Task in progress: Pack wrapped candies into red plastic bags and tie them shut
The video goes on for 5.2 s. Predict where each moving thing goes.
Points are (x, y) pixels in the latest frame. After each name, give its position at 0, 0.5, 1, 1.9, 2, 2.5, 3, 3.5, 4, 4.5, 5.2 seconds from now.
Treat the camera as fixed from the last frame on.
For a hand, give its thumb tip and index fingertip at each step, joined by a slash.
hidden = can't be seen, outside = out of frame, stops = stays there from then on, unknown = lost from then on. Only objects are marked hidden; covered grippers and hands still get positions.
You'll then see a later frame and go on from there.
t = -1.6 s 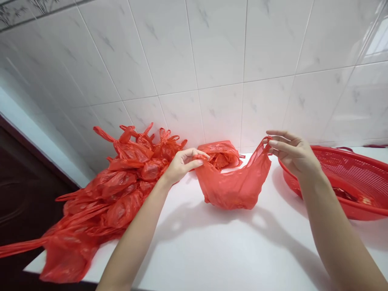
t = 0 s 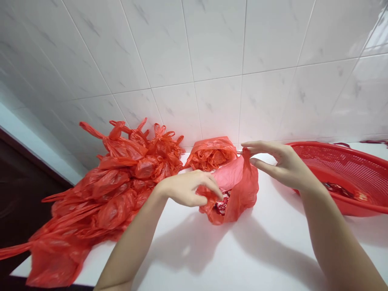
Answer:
red plastic bag: (232, 192) (231, 192) (232, 187) (233, 197) (231, 201) (230, 199) (229, 197) (233, 195) (232, 190) (231, 189) (223, 191)
left hand: (200, 198)/(222, 203) (229, 155)/(235, 140) (226, 138)/(230, 135) (230, 149)/(231, 146) (232, 150)/(234, 146) (223, 171)/(224, 168) (224, 172)/(224, 170) (238, 182)/(235, 164) (237, 170)/(231, 180) (226, 162)/(228, 169) (214, 164)/(210, 168)
right hand: (251, 159)/(240, 147) (248, 162)/(237, 138) (232, 171)/(225, 150) (223, 172)/(224, 176) (220, 164)/(231, 180) (225, 156)/(222, 171) (222, 162)/(225, 174) (225, 170)/(232, 179) (229, 159)/(241, 173) (228, 161)/(223, 169) unknown

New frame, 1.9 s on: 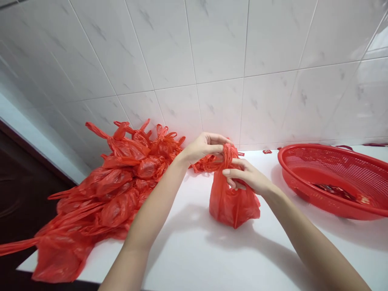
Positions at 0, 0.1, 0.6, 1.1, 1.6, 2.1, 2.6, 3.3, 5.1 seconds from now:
red plastic bag: (233, 196) (231, 201) (230, 199) (229, 196) (233, 194) (232, 188) (231, 187) (223, 191) (157, 137)
left hand: (230, 150)/(232, 147) (232, 151)/(235, 147) (224, 172)/(225, 168) (225, 173)/(225, 170) (238, 182)/(236, 165) (237, 171)/(232, 181) (227, 163)/(229, 170) (215, 165)/(211, 169) (163, 133)/(154, 124)
right hand: (223, 172)/(224, 177) (221, 165)/(231, 180) (226, 157)/(223, 171) (223, 162)/(225, 175) (226, 171)/(232, 180) (230, 160)/(241, 174) (229, 161)/(224, 170) unknown

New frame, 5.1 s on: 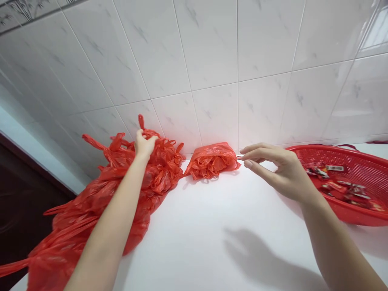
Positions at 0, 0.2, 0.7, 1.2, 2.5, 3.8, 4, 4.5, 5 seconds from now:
red plastic bag: hidden hidden hidden (227, 181) (242, 160) (231, 185) (229, 188) (237, 194) (233, 204)
red bag stuffed with spare bags: (212, 160) (212, 160) (212, 160) (222, 167) (221, 164) stops
left hand: (160, 141)/(150, 133) (185, 154)/(187, 151) (219, 170)/(221, 171) (230, 181)/(232, 183) (226, 170)/(227, 164) (210, 192)/(213, 185) unknown
right hand: (247, 162)/(243, 166) (245, 162)/(241, 167) (241, 173)/(233, 171) (236, 185)/(235, 187) (265, 144)/(272, 145) (255, 181)/(260, 182) (268, 189)/(256, 180) (239, 201)/(239, 206) (249, 212)/(240, 211)

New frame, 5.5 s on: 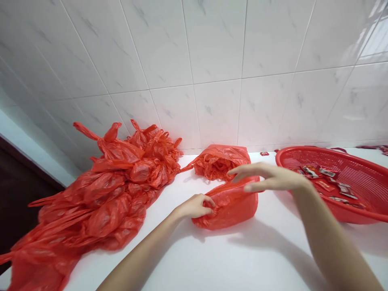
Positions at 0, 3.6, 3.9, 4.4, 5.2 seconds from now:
red plastic bag: (229, 205) (224, 201) (221, 204) (220, 208) (221, 202)
handful of wrapped candies: hidden (294, 147) (231, 173) (218, 209) (221, 203)
left hand: (212, 212)/(217, 210) (204, 208)/(207, 187) (206, 210)/(208, 183) (204, 213)/(207, 182) (187, 201)/(193, 185)
right hand: (247, 187)/(232, 175) (280, 144)/(283, 145) (228, 181)/(219, 174) (224, 197)/(208, 192) (243, 205)/(235, 197)

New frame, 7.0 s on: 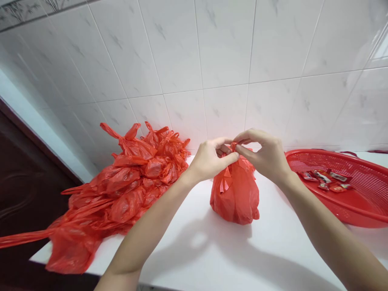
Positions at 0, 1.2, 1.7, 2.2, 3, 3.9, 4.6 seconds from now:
red plastic bag: (235, 191) (238, 205) (243, 212) (243, 214) (241, 215) (240, 215) (223, 192)
left hand: (240, 156)/(242, 147) (231, 169)/(237, 157) (250, 166)/(250, 159) (247, 187)/(248, 186) (246, 180)/(241, 174) (243, 181)/(241, 184) (207, 162)/(205, 166)
right hand: (238, 145)/(234, 146) (243, 169)/(241, 167) (242, 180)/(249, 191) (247, 177)/(240, 183) (242, 192)/(238, 177) (242, 191)/(239, 178) (244, 195)/(231, 185)

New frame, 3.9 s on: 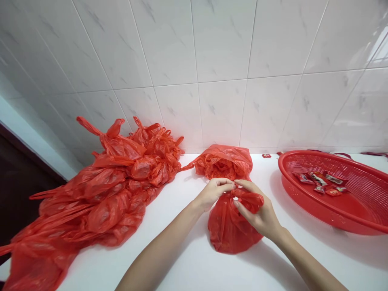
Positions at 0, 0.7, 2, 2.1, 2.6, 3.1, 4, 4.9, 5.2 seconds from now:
red plastic bag: (235, 224) (217, 197) (172, 138) (153, 123) (140, 137) stops
red plastic bag: hidden hidden hidden hidden hidden hidden (231, 186) (237, 210) (241, 216)
red bag stuffed with spare bags: (224, 162) (224, 162) (224, 162) (224, 162) (224, 162) (224, 162) (227, 169) (236, 166) (240, 165)
left hand: (239, 187)/(236, 190) (201, 163)/(198, 167) (155, 108)/(156, 115) (131, 94)/(134, 100) (206, 164)/(211, 164) (236, 173)/(238, 165) (236, 192)/(238, 182) (227, 192)/(223, 196) (243, 203)/(246, 198)
right hand: (238, 199)/(235, 184) (240, 203)/(226, 193) (257, 188)/(255, 196) (253, 190)/(253, 200) (246, 196)/(245, 204) (243, 202)/(237, 197) (242, 198)/(239, 181) unknown

